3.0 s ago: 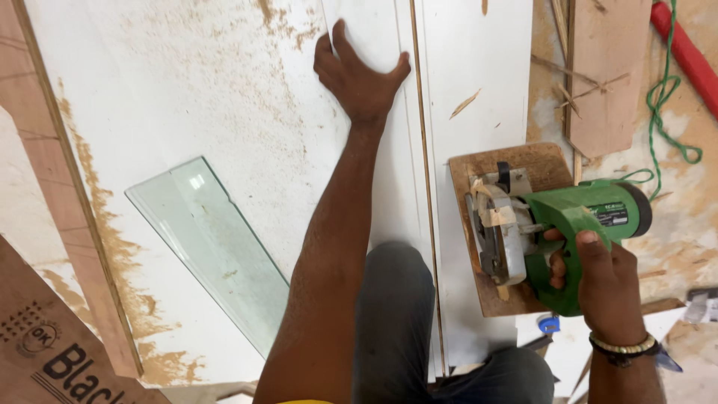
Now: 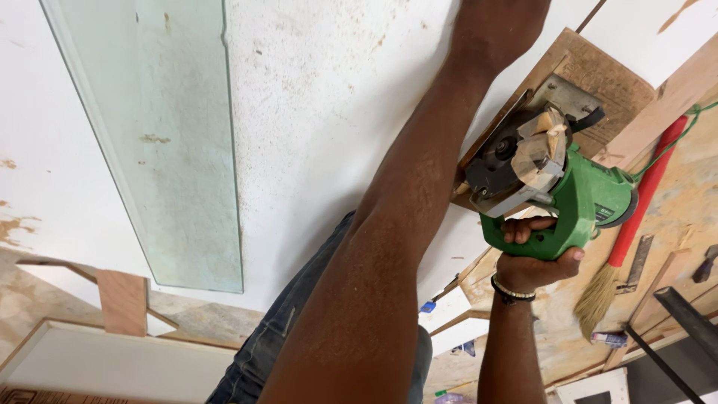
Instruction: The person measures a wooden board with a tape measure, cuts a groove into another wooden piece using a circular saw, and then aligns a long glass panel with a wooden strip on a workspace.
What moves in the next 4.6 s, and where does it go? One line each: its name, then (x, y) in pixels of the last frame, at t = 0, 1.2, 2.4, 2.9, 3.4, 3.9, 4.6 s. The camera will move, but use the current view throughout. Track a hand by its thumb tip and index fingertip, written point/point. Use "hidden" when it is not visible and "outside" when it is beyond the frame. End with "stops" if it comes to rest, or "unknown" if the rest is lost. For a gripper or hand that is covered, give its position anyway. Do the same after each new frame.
green circular saw: (550, 163) (643, 75) (695, 15) outside outside outside outside
right hand: (587, 257)/(534, 230) (688, 179)/(619, 159) outside/(669, 120) outside outside outside outside

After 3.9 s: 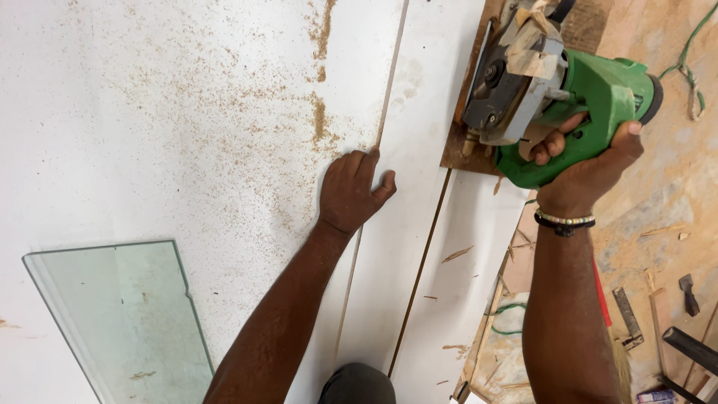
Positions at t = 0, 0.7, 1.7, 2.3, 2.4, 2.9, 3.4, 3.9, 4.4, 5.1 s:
green circular saw: (544, 88) (518, 34) (526, 377) outside outside outside outside outside outside outside
long white laminated strip: (340, 180) (339, 181) (386, 274) (367, 337) (317, 228) (317, 228) (317, 228) (317, 228) outside outside
left hand: (388, 171)/(374, 152) (388, 170)/(375, 152) (388, 276)/(375, 257) (381, 266)/(370, 252) (379, 258)/(366, 242) (348, 386)/(342, 377) outside outside outside outside
right hand: (641, 132)/(573, 133) outside/(630, 2) outside outside outside outside outside outside outside outside

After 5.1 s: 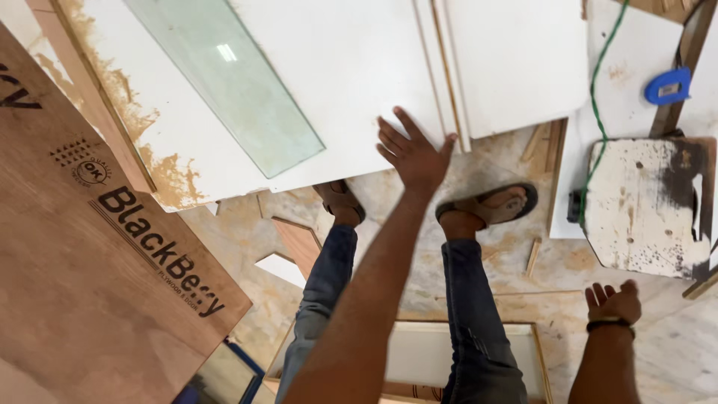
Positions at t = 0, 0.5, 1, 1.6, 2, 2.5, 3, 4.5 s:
long glass panel: (236, 73) (236, 73) (236, 73) (290, 66) (259, 56) (476, 79) (465, 72) (472, 41)
long white laminated strip: (398, 67) (272, 80) (173, 117) (155, 113) stops
left hand: (453, 133)/(389, 113) (317, 221)/(267, 198) (241, 222)/(199, 204) (261, 138)/(264, 148) (264, 155)/(286, 167) (440, 172)/(449, 171) (479, 130)/(448, 106) (482, 131)/(463, 119)
right hand: (636, 277)/(621, 275) (324, 112)/(341, 100) (238, 129)/(258, 111) (294, 122)/(322, 121) (274, 145)/(291, 156) (438, 231)/(450, 219) (473, 219)/(483, 200) (497, 213)/(482, 226)

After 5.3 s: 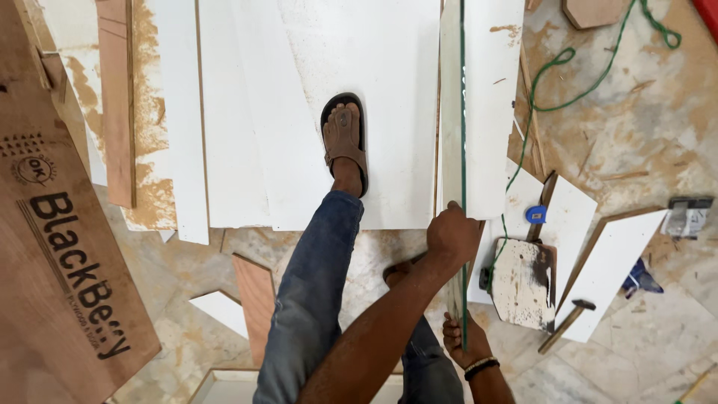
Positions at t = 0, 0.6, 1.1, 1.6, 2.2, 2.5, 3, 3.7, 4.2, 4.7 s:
long glass panel: (455, 151) (473, 6) outside outside outside outside outside outside outside outside
left hand: (481, 221)/(459, 226) (492, 84)/(472, 79) outside outside outside outside outside (476, 51)/(496, 54) (500, 53)/(515, 74) (477, 205)/(493, 245)
right hand: (465, 307)/(447, 315) (478, 222)/(456, 225) (469, 63)/(460, 66) (468, 76)/(456, 82) (454, 61)/(437, 81) (453, 61)/(443, 80) outside outside outside (505, 68)/(506, 81)

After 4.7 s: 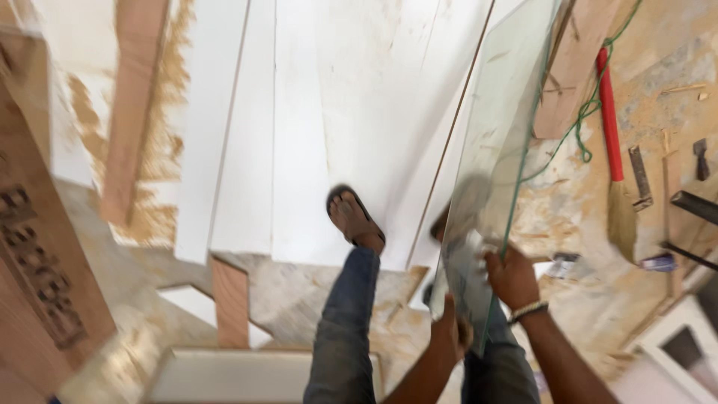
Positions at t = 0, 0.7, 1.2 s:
long glass panel: (499, 157) (450, 249) (380, 280)
left hand: (448, 293)/(453, 323) (399, 311)/(399, 318) (348, 337)/(346, 339)
right hand: (490, 252)/(487, 248) (466, 313)/(457, 300) (388, 339)/(403, 320)

